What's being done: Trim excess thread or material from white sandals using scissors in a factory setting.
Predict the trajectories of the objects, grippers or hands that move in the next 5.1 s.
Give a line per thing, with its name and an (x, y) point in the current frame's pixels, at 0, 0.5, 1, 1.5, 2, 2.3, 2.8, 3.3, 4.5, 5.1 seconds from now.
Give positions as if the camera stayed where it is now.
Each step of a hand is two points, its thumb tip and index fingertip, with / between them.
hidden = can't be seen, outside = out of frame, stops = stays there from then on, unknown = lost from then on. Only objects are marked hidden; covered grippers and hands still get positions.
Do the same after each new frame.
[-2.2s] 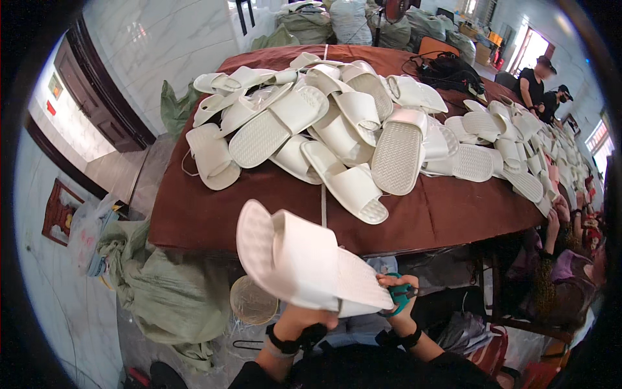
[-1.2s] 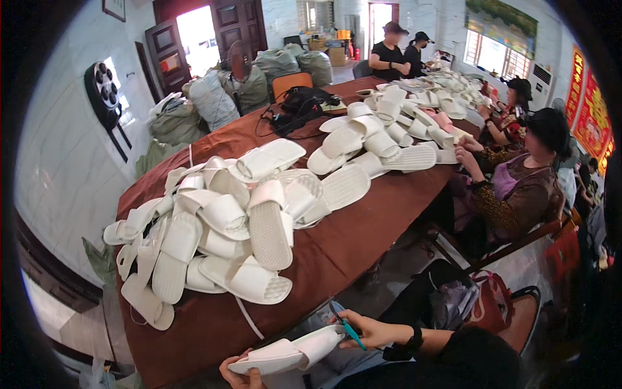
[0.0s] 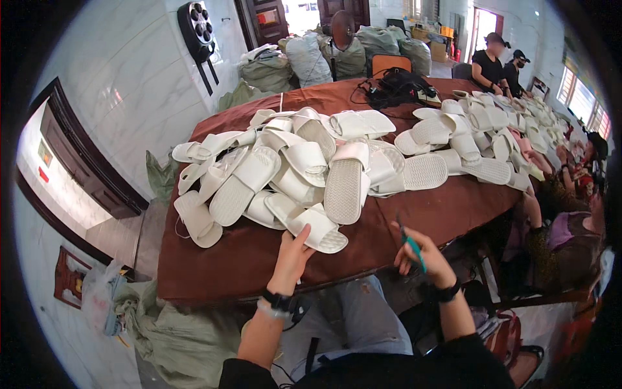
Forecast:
teal-handled scissors: (411, 245) (399, 285) (304, 282) (292, 262) (364, 242) (345, 253) (340, 283) (380, 290) (374, 298) (421, 278)
white sandal: (309, 225) (250, 288) (216, 325) (225, 326) (262, 317) (294, 341) (293, 346) (309, 339) (304, 332) (310, 337)
white sandal: (263, 210) (269, 216) (261, 255) (267, 262) (322, 281) (329, 304) (328, 323) (334, 299) (321, 305) (323, 311)
thin translucent plastic strip: hidden (270, 248) (254, 304) (266, 304) (305, 320) (310, 322) (330, 320) (317, 284) (350, 293) (348, 310)
left hand: (307, 230)/(305, 221) (244, 316)/(239, 289) (209, 353)/(204, 328) (226, 344)/(217, 328) (258, 344)/(248, 317) (274, 366)/(284, 337) (285, 361)/(297, 332) (304, 337)/(308, 306) (304, 349)/(298, 321) (304, 352)/(298, 325)
right hand: (407, 244)/(398, 224) (392, 284)/(383, 269) (298, 291)/(292, 271) (294, 266)/(283, 251) (352, 270)/(353, 251) (349, 272)/(344, 265) (355, 309)/(342, 294) (362, 287)/(351, 273) (369, 314)/(360, 299) (434, 279)/(404, 277)

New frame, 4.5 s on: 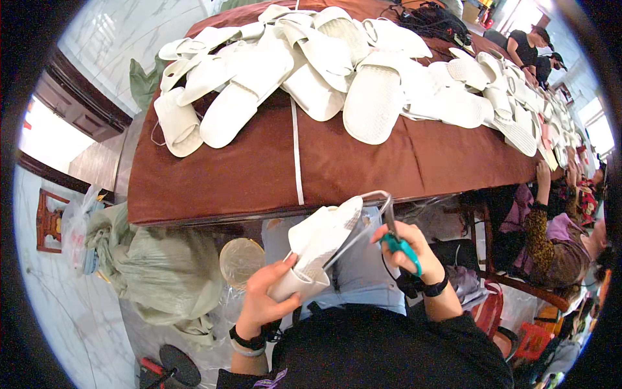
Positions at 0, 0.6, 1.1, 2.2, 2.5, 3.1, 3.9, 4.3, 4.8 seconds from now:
teal-handled scissors: (396, 241) (453, 228) (411, 224) (429, 227) (435, 231) (480, 235) (528, 131) (415, 122) (409, 148)
white sandal: (301, 272) (304, 277) (346, 296) (365, 282) (367, 259) (481, 197) (530, 91) hidden hidden
white sandal: (324, 238) (322, 243) (370, 256) (387, 251) (390, 234) (490, 182) (533, 85) hidden hidden
nested pair of white sandals: (374, 97) (374, 97) (374, 97) (374, 97) (374, 97) (374, 97) (374, 97) (374, 97) (384, 108)
thin translucent plastic strip: (362, 229) (351, 248) (359, 341) (342, 270) (130, 249) hidden hidden hidden hidden
left hand: (298, 293)/(294, 257) (296, 296)/(292, 261) (334, 316)/(323, 271) (310, 281)/(312, 282) (108, 303)/(113, 299) (224, 265)/(226, 264) (232, 261)/(230, 257) (261, 225)/(265, 219) (267, 230)/(268, 215)
right hand: (390, 262)/(375, 239) (468, 234)/(432, 221) (408, 234)/(381, 213) (409, 228)/(404, 208) (420, 220)/(416, 211) (489, 222)/(480, 206) (534, 122)/(525, 111) (403, 116)/(416, 103) (385, 151)/(407, 132)

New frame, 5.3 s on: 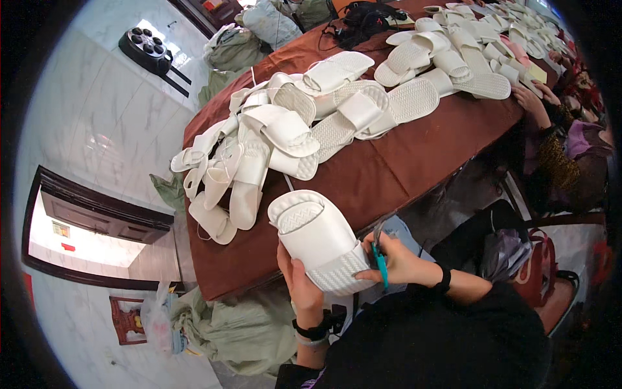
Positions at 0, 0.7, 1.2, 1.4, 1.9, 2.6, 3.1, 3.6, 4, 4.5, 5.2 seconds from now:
teal-handled scissors: (379, 256) (378, 260) (343, 275) (328, 275) (345, 248) (367, 229) (398, 205) (448, 152) (475, 51) (412, 161) (425, 160)
nested pair of white sandals: (319, 243) (274, 281) (251, 296) (247, 301) (245, 305) (332, 243) (361, 206) (417, 147) (465, 38) hidden hidden
thin translucent plastic strip: hidden (315, 245) (293, 251) (284, 246) (267, 251) (287, 207) (323, 276) (226, 332) hidden hidden hidden
left hand: (297, 259)/(283, 236) (267, 283)/(284, 272) (260, 299)/(273, 257) (249, 300)/(273, 260) (245, 303)/(262, 272) (294, 265)/(294, 238) (294, 293)/(306, 300) (203, 339)/(212, 345) (235, 327)/(242, 327) (275, 314)/(278, 313) (282, 304)/(278, 300)
right hand: (361, 281)/(367, 249) (374, 272)/(361, 271) (348, 248)/(326, 304) (324, 248)/(307, 304) (341, 223)/(328, 258) (348, 250)/(338, 228) (382, 210)/(368, 192) (433, 143)/(426, 132) (462, 37)/(458, 41) (400, 167)/(395, 149) (411, 152)/(410, 146)

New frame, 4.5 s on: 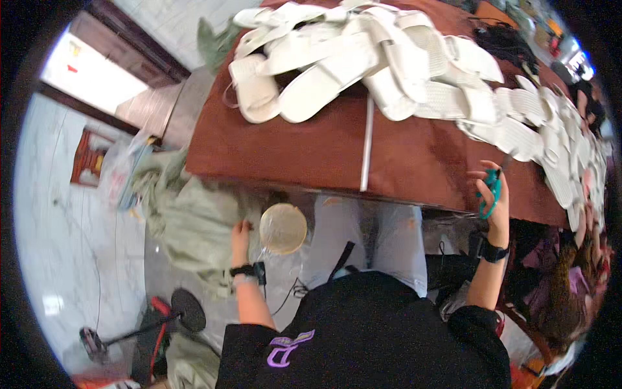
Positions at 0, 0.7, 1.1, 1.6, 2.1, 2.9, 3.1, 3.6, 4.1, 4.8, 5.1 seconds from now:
teal-handled scissors: (492, 185) (492, 190) (477, 141) (469, 126) (475, 205) (468, 226) (464, 232) (455, 258) (431, 254) (425, 245) (433, 234)
nested pair of white sandals: (457, 103) (457, 103) (457, 103) (468, 100) (454, 170) (403, 227) (397, 232) (317, 193) (316, 188) (312, 189) (320, 190)
thin translucent plastic strip: hidden hidden hidden hidden hidden (451, 181) (456, 186) (384, 149) (379, 156) (384, 147) (385, 125)
left hand: (244, 221)/(248, 222) (261, 216)/(258, 210) (300, 208)/(297, 197) (294, 221)/(295, 209) (373, 236)/(367, 182) (344, 256)/(335, 207) (341, 254)/(337, 207) (287, 228)/(300, 198) (287, 231)/(301, 200) (286, 228)/(298, 197) (290, 230)/(303, 200)
right hand: (480, 180)/(485, 163) (490, 175)/(488, 169) (469, 126)/(475, 127) (462, 111)/(476, 118) (451, 199)/(464, 173) (447, 222)/(460, 198) (447, 234)/(452, 206) (475, 262)/(424, 248) (455, 241)/(387, 276) (442, 226)/(394, 264) (450, 216)/(412, 240)

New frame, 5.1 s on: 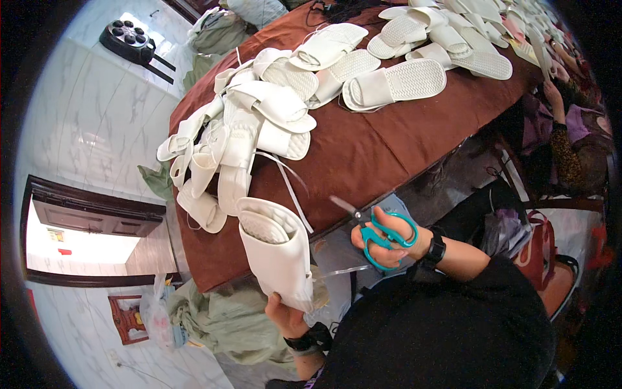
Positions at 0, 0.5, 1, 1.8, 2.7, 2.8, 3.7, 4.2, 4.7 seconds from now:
teal-handled scissors: (374, 230) (379, 196) (385, 193) (461, 25) (448, 128) (444, 130) (424, 161) (418, 166) (386, 223)
nested pair of white sandals: (277, 255) (324, 235) (344, 207) (430, 4) hidden hidden hidden hidden hidden
nested pair of white sandals: (237, 165) (237, 165) (237, 165) (237, 165) (237, 165) (237, 165) (237, 166) (241, 150) (247, 252)
thin translucent plastic strip: (292, 172) (322, 149) (321, 135) hidden hidden hidden hidden hidden hidden
left hand: (274, 295)/(276, 268) (305, 281)/(291, 256) (324, 282)/(307, 258) (241, 330)/(240, 325) (284, 299)/(280, 294) (283, 303)/(277, 298) (256, 165)/(239, 164) (254, 172)/(226, 156) (245, 269)/(235, 249)
right hand: (380, 203)/(358, 248) (356, 226)/(350, 174) (359, 197)/(350, 182) (459, 14)/(451, 19) (433, 129)/(427, 116) (429, 131)/(423, 118) (409, 162)/(414, 153) (405, 166)/(413, 152) (385, 215)/(360, 226)

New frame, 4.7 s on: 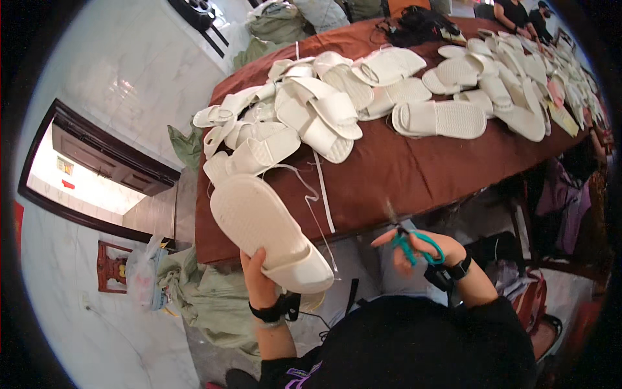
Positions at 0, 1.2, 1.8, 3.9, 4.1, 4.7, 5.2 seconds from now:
teal-handled scissors: (408, 239) (388, 244) (387, 248) (517, 68) (458, 95) (424, 135) (392, 205)
nested pair of white sandals: (270, 233) (286, 267) (344, 235) (500, 46) (474, 46) stops
nested pair of white sandals: (439, 120) (439, 120) (439, 120) (439, 120) (439, 120) (426, 157) (358, 227)
left hand: (265, 250)/(257, 228) (292, 289)/(271, 268) (344, 257)/(325, 228) (307, 298)/(305, 297) (305, 297)/(303, 295) (321, 277)/(318, 269) (370, 253)/(333, 221)
right hand: (411, 231)/(382, 237) (383, 254)/(359, 248) (361, 277)/(365, 218) (516, 53)/(509, 55) (450, 98)/(451, 86) (414, 152)/(415, 129) (368, 211)/(381, 194)

